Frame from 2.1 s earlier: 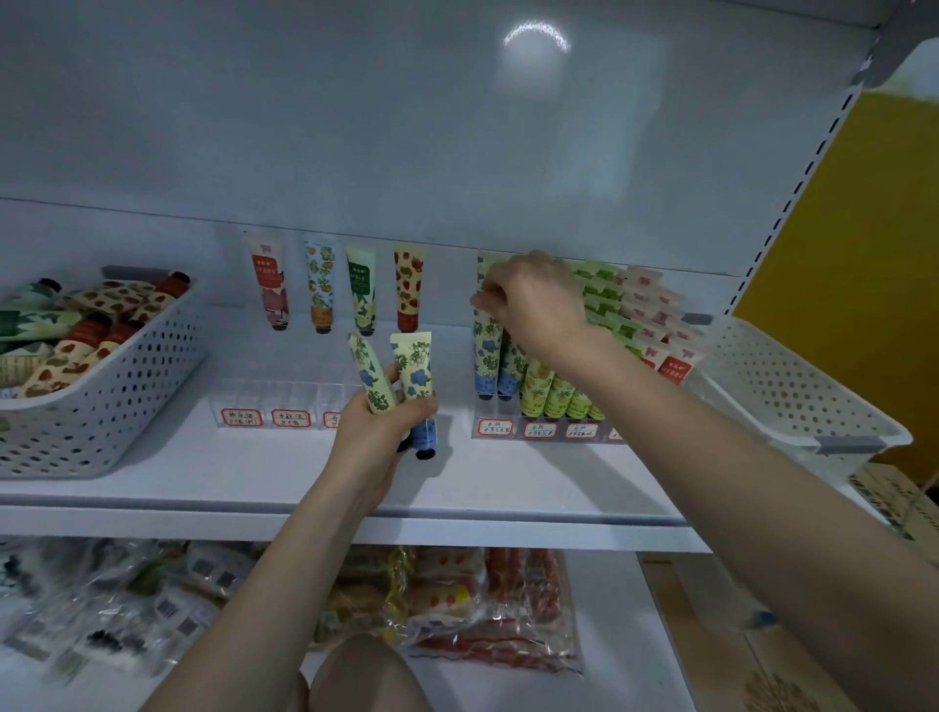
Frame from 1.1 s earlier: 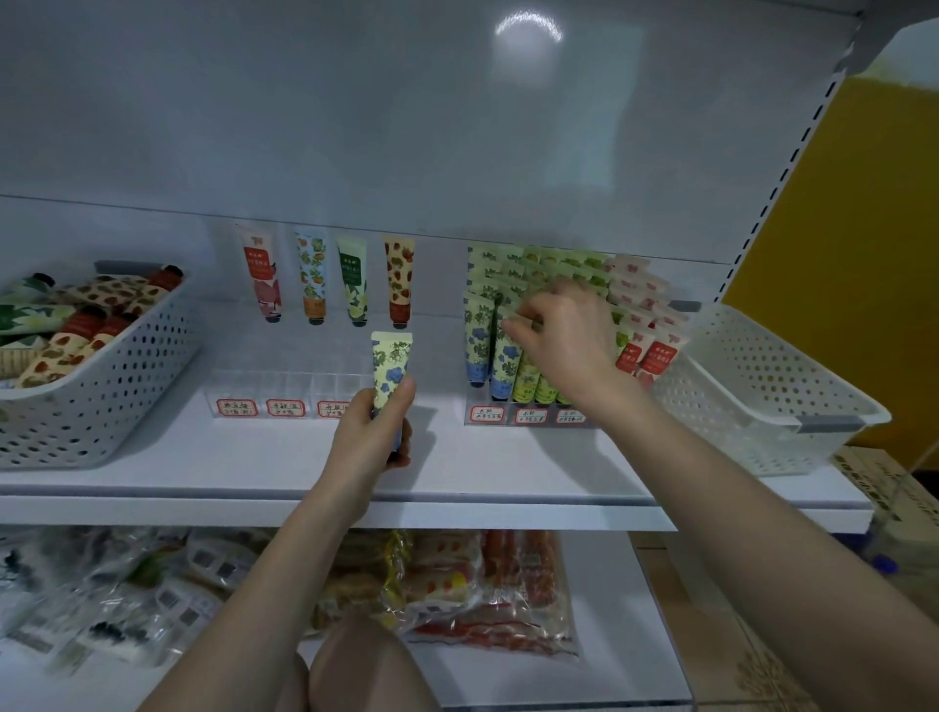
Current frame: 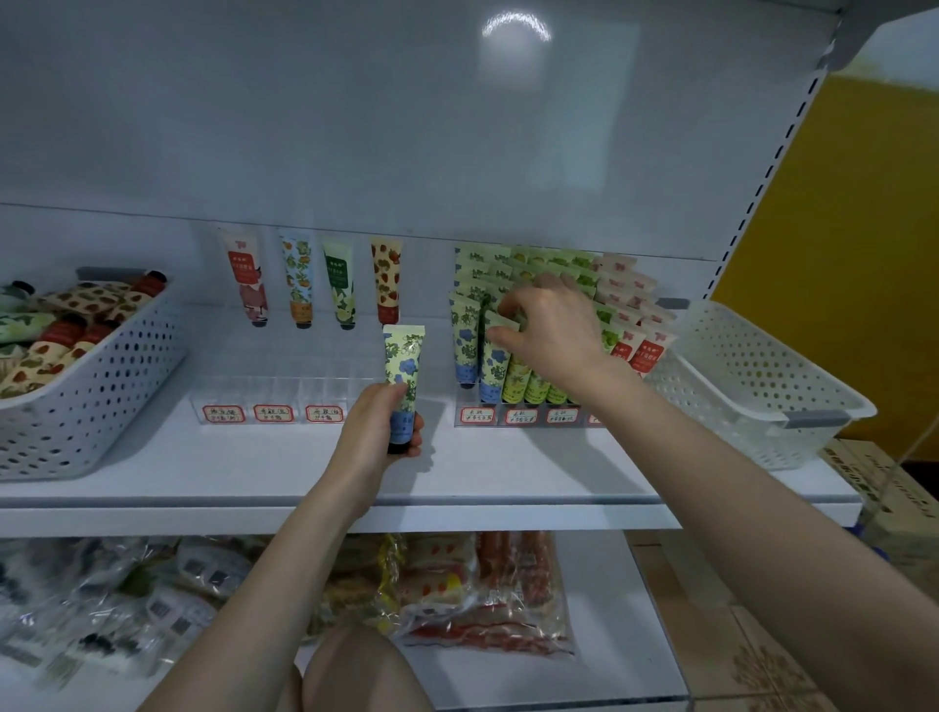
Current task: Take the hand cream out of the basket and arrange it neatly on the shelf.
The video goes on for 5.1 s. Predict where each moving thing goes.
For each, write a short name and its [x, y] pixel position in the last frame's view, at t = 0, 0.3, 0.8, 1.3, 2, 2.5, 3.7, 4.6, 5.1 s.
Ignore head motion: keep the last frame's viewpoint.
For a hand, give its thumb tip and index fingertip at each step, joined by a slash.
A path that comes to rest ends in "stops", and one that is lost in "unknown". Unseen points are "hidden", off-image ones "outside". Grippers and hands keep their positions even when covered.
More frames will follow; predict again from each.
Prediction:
green and blue floral hand cream tube: [402, 383] [406, 380] [408, 384] [407, 381] [477, 350] [473, 355] [472, 365] [471, 357] [471, 357]
left hand: [399, 382]/[410, 393] [402, 382]/[413, 393] [404, 385]/[417, 397] [404, 380]/[414, 393] [430, 443]/[412, 421] [430, 446]/[413, 430] [431, 445]/[416, 426] [423, 428]/[416, 403] [289, 469]/[281, 434]
right hand: [486, 323]/[502, 305] [485, 314]/[501, 300] [497, 317]/[507, 313] [488, 309]/[501, 304] [476, 292]/[496, 308] [488, 345]/[504, 343] [463, 312]/[479, 304] [506, 321]/[504, 320] [429, 408]/[439, 421]

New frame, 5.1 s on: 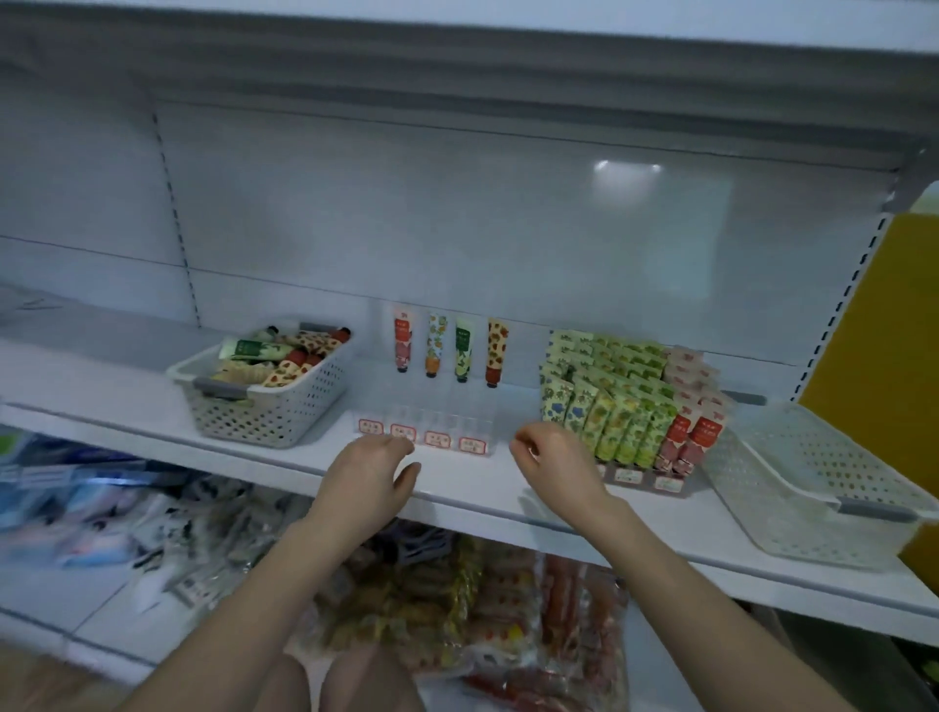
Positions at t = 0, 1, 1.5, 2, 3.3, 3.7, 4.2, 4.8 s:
cream and red patterned hand cream tube: hidden hidden hidden [320, 344] [385, 277] [479, 330] [495, 354] [497, 364]
cream and red patterned hand cream tube: [298, 371] [302, 370] [304, 370] [304, 380] [340, 299] [424, 355] [429, 398] [438, 402]
cream and red patterned hand cream tube: [283, 370] [284, 368] [285, 368] [284, 377] [308, 325] [386, 380] [387, 431] [395, 434]
left hand: [420, 454]/[416, 434] [307, 373]/[297, 366] [308, 376]/[303, 358] [317, 360]/[310, 359] [332, 279]/[328, 281] [406, 332]/[406, 318] [407, 379]/[405, 374] [416, 384]/[414, 379]
right hand: [516, 435]/[521, 449] [349, 349]/[355, 346] [349, 327]/[350, 327] [311, 328]/[315, 329] [384, 265]/[394, 263] [480, 303]/[489, 308] [500, 337]/[511, 338] [497, 355]/[507, 361]

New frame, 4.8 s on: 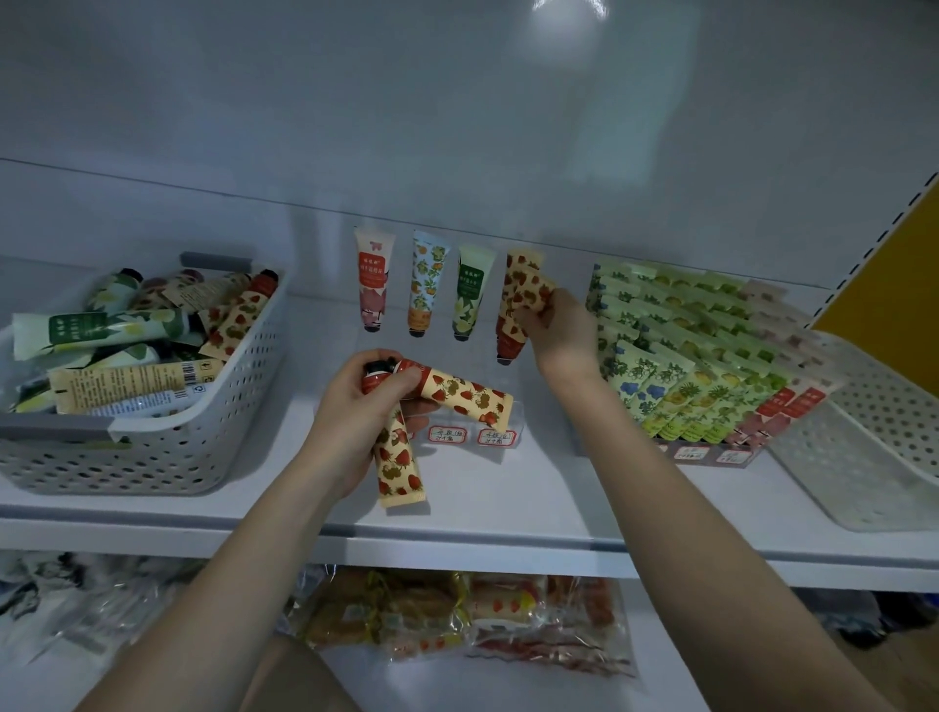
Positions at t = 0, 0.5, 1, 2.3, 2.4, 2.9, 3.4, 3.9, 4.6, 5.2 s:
cream and red patterned hand cream tube: [456, 392] [458, 390] [456, 386] [506, 210] [498, 233] [494, 271] [493, 281] [494, 288] [503, 283] [503, 283]
cream and red patterned hand cream tube: [393, 445] [396, 444] [393, 446] [393, 437] [391, 442] [391, 452] [389, 454] [397, 456] [394, 421] [464, 331]
left hand: [420, 368]/[409, 354] [421, 369]/[410, 354] [416, 370]/[405, 353] [386, 356]/[389, 359] [385, 359]/[391, 361] [386, 371]/[393, 373] [385, 373]/[392, 372] [391, 374]/[400, 375] [386, 339]/[404, 343] [397, 373]/[390, 358]
right hand: [522, 304]/[533, 310] [516, 302]/[529, 308] [515, 305]/[528, 305] [527, 168]/[528, 189] [511, 187]/[518, 204] [492, 218]/[508, 224] [497, 233]/[507, 244] [494, 238]/[510, 243] [525, 197]/[525, 203] [504, 318]/[502, 320]

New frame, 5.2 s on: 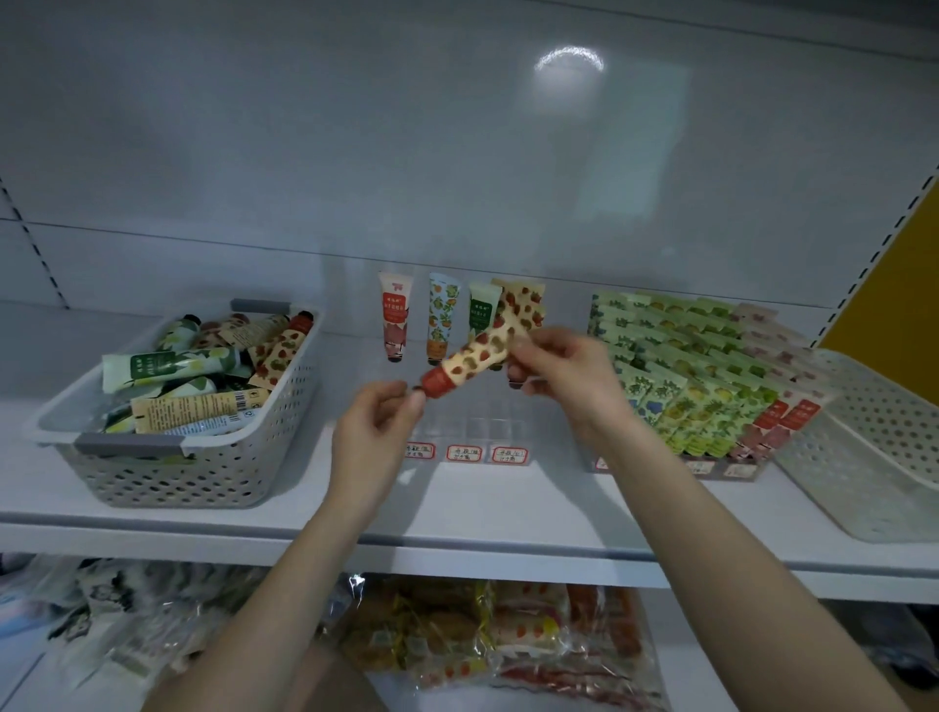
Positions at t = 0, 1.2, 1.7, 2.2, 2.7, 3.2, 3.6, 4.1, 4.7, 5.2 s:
cream and red patterned hand cream tube: [475, 357] [503, 339] stops
cream and red patterned hand cream tube: hidden hidden hidden hidden hidden hidden hidden [263, 321] [333, 271] [517, 338]
cream and red patterned hand cream tube: [197, 408] [197, 408] [197, 408] [197, 408] [195, 409] [193, 410] [191, 410] [160, 405] [175, 331] [382, 446]
pale green hand cream tube with dark green label: hidden hidden hidden hidden hidden hidden [205, 396] [186, 378] [160, 354] [352, 455]
pale green hand cream tube with dark green label: [167, 367] [167, 367] [167, 367] [167, 367] [180, 365] [193, 364] [203, 363] [189, 337] [80, 290] [310, 396]
left hand: [417, 395]/[411, 383] [436, 501]/[429, 494] [436, 504]/[428, 496] [437, 507]/[430, 499] [224, 348]/[224, 314] [246, 405]/[215, 389] [239, 411]/[230, 381] [217, 396]/[203, 354] [192, 297]/[161, 292] [383, 407]/[361, 389]
right hand: [510, 344]/[508, 346] [520, 306]/[524, 325] [512, 310]/[520, 324] [509, 286]/[522, 296] [338, 306]/[351, 326] [248, 310]/[260, 312] [225, 314]/[246, 318] [251, 300]/[270, 304] [352, 255]/[354, 268] [518, 288]/[527, 307]

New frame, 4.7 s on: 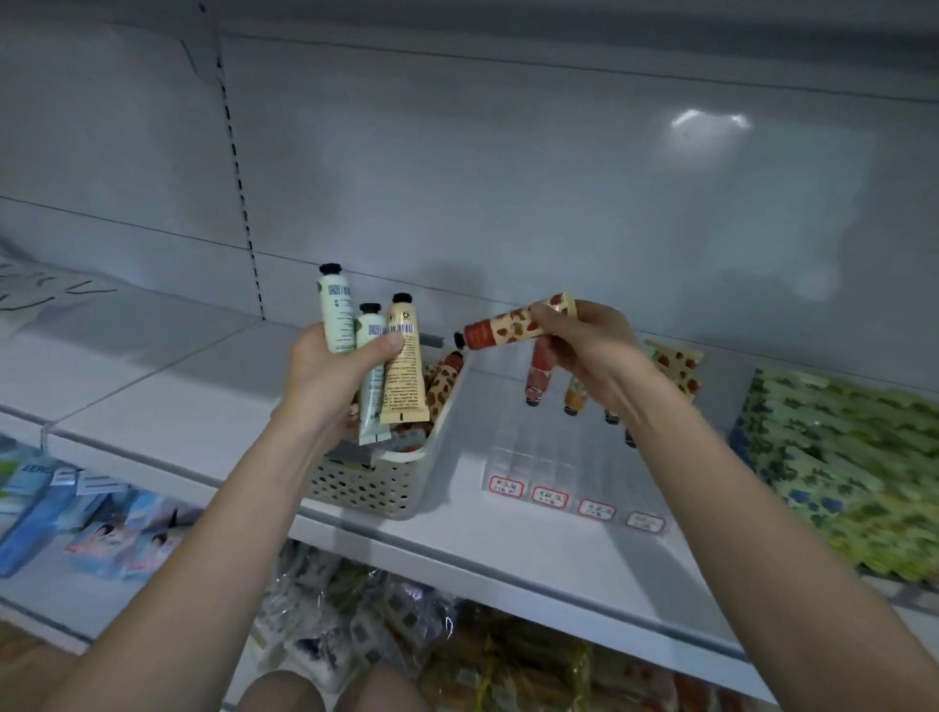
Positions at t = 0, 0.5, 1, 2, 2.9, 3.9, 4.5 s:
cream and red patterned hand cream tube: [516, 323] [680, 404] [701, 414] [674, 425] [679, 442] stops
cream and red patterned hand cream tube: [402, 364] [550, 487] [557, 505] [564, 503] [604, 501] [679, 410] [657, 411]
pale green hand cream tube with dark green label: [371, 377] [514, 495] [522, 511] [532, 510] [572, 507] [556, 509] [538, 519]
pale green hand cream tube with dark green label: [339, 323] [495, 435] [506, 452] [516, 452] [559, 444] [536, 448] [517, 462]
left hand: [402, 333]/[380, 327] [546, 454]/[528, 434] [555, 473]/[535, 458] [563, 474]/[546, 463] [613, 474]/[585, 449] [587, 466]/[568, 453] [561, 470]/[549, 465]
right hand: [530, 309]/[529, 321] [692, 359]/[697, 378] [696, 389]/[723, 403] [678, 405]/[707, 428] [614, 434]/[612, 432] [656, 421]/[666, 416] [671, 396]/[683, 363]

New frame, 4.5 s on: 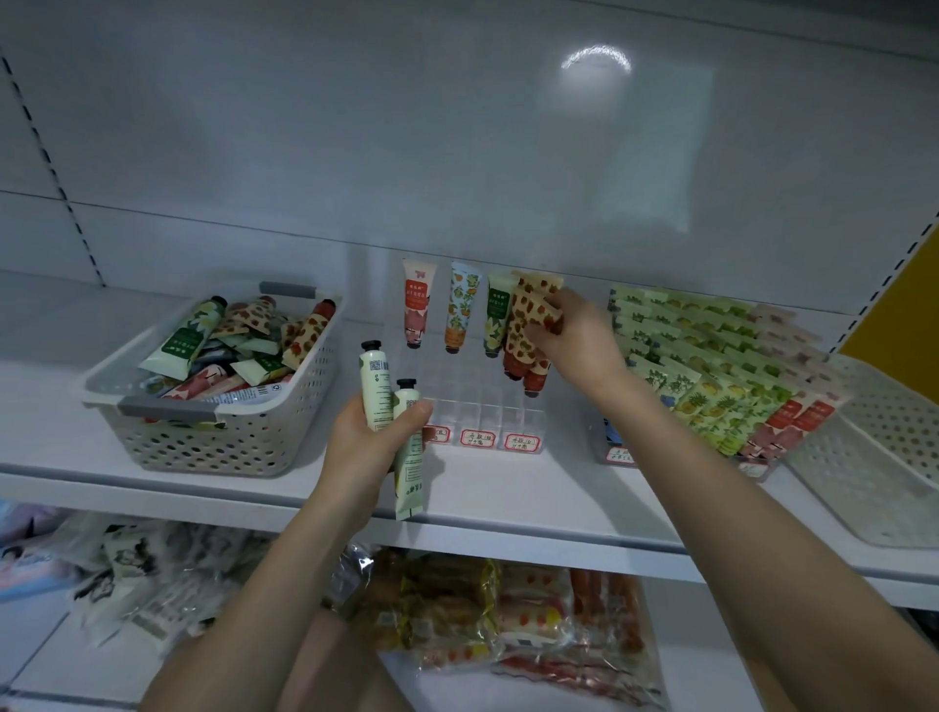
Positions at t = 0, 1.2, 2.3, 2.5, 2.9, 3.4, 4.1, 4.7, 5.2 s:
pale green hand cream tube with dark green label: [408, 451] [431, 445] [490, 358] [490, 364] [504, 313] [495, 291] [481, 227] [480, 290] [480, 298]
pale green hand cream tube with dark green label: [376, 396] [401, 392] [401, 378] [404, 385] [403, 384] [398, 380] [389, 382] [382, 388] [378, 391]
left hand: [427, 401]/[417, 398] [448, 399]/[435, 395] [446, 370]/[443, 372] [447, 381]/[440, 382] [391, 360]/[415, 375] [391, 360]/[409, 370] [387, 361]/[403, 372] [380, 368]/[395, 376] [374, 371]/[391, 382]
right hand: [532, 320]/[544, 289] [534, 306]/[532, 315] [513, 356]/[506, 353] [517, 352]/[504, 352] [519, 279]/[523, 305] [511, 252]/[511, 257] [502, 191]/[500, 204] [493, 243]/[496, 253] [495, 255]/[494, 263]

